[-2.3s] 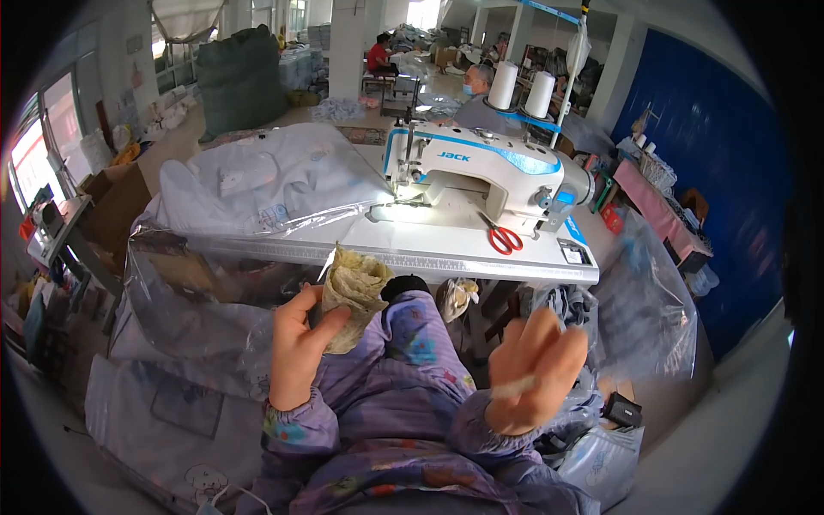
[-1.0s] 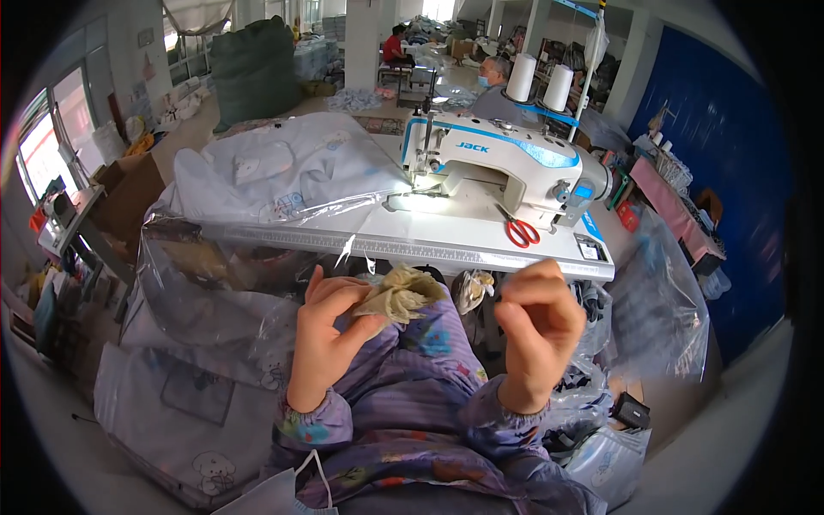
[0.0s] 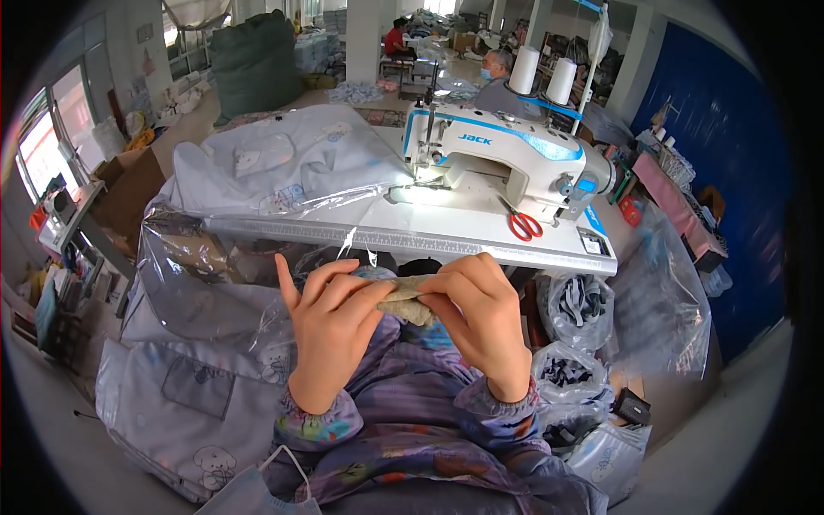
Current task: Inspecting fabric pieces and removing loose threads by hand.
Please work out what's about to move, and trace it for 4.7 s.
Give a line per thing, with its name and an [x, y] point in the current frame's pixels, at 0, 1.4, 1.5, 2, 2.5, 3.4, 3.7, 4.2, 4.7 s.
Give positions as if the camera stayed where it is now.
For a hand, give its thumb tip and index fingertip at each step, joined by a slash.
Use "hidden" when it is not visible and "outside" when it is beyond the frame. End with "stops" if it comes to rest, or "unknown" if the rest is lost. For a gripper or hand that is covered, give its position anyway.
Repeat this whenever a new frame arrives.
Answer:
folded yellow-green flatbread: [407, 300] [404, 283] [399, 282] [403, 273] [400, 268] [376, 275] [387, 277] [360, 272] [379, 271]
small yellow-green flatbread piece: hidden [510, 349] [493, 369] [432, 459] outside hidden hidden hidden hidden
left hand: [378, 307]/[387, 286] [370, 304]/[372, 279] [365, 303]/[368, 276] [367, 295]/[365, 270] [374, 289]/[367, 266] [360, 297]/[355, 274] [364, 297]/[361, 277] [353, 278]/[358, 260] [363, 291]/[359, 270]
right hand: [430, 299]/[431, 286] [516, 354]/[533, 351] [500, 386]/[514, 366] [444, 477]/[473, 454] outside outside outside [587, 445]/[585, 437] [494, 300]/[506, 289]

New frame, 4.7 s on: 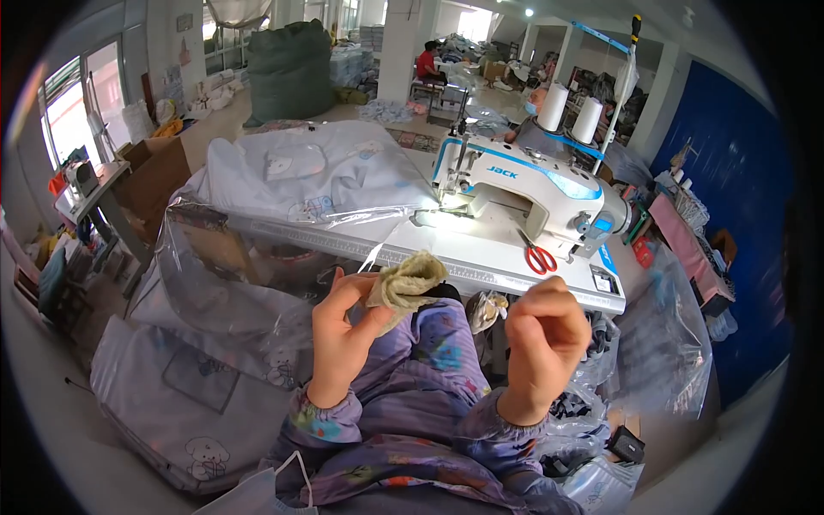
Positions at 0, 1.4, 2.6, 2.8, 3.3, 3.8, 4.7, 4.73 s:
folded yellow-green flatbread: [406, 287] [422, 317] [370, 291] [364, 290] [374, 283] [374, 283] [362, 291] [363, 291]
small yellow-green flatbread piece: hidden hidden [540, 285] [525, 292] [500, 317] [491, 324] [500, 416] [504, 425]
left hand: [389, 304]/[387, 284] [398, 318]/[402, 296] [347, 277]/[367, 264] [338, 275]/[366, 266] [352, 270]/[378, 262] [351, 269]/[378, 262] [335, 275]/[354, 264] [336, 275]/[354, 264]
right hand: [513, 322]/[525, 313] [457, 303]/[456, 295] [547, 287]/[549, 267] [537, 291]/[537, 268] [505, 313]/[516, 300] [497, 321]/[508, 308] [495, 404]/[512, 387] [494, 417]/[515, 400]

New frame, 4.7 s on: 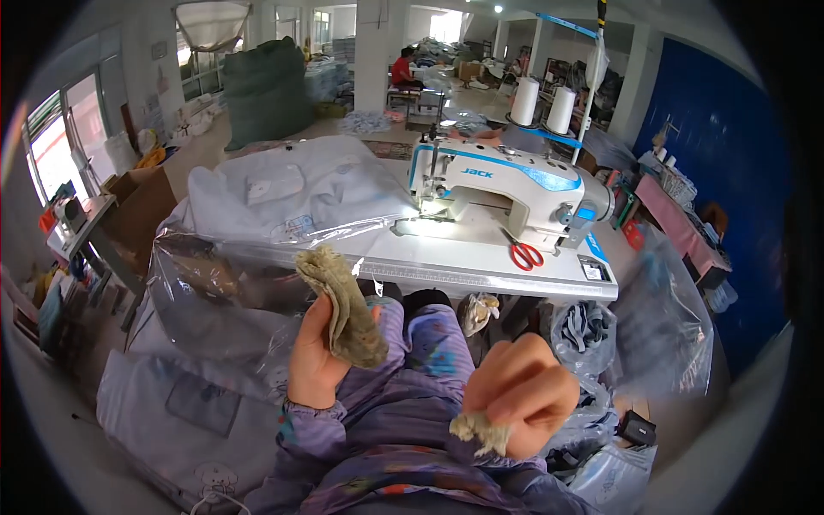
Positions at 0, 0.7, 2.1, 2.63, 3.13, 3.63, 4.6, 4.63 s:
folded yellow-green flatbread: [344, 308] [347, 307] [349, 308] [352, 307] [371, 300] [289, 304] [373, 302] [373, 302]
small yellow-green flatbread piece: [480, 431] [490, 490] hidden hidden hidden hidden hidden hidden
left hand: [316, 295]/[333, 282] [322, 297]/[337, 283] [323, 297]/[342, 283] [328, 295]/[350, 281] [352, 293]/[371, 280] [273, 304]/[279, 277] [365, 313]/[359, 294] [364, 313]/[358, 294]
right hand: [469, 425]/[490, 406] [502, 489]/[510, 477] outside outside [510, 469]/[527, 456] [351, 317]/[346, 299] [397, 312]/[394, 296] [397, 313]/[395, 296]

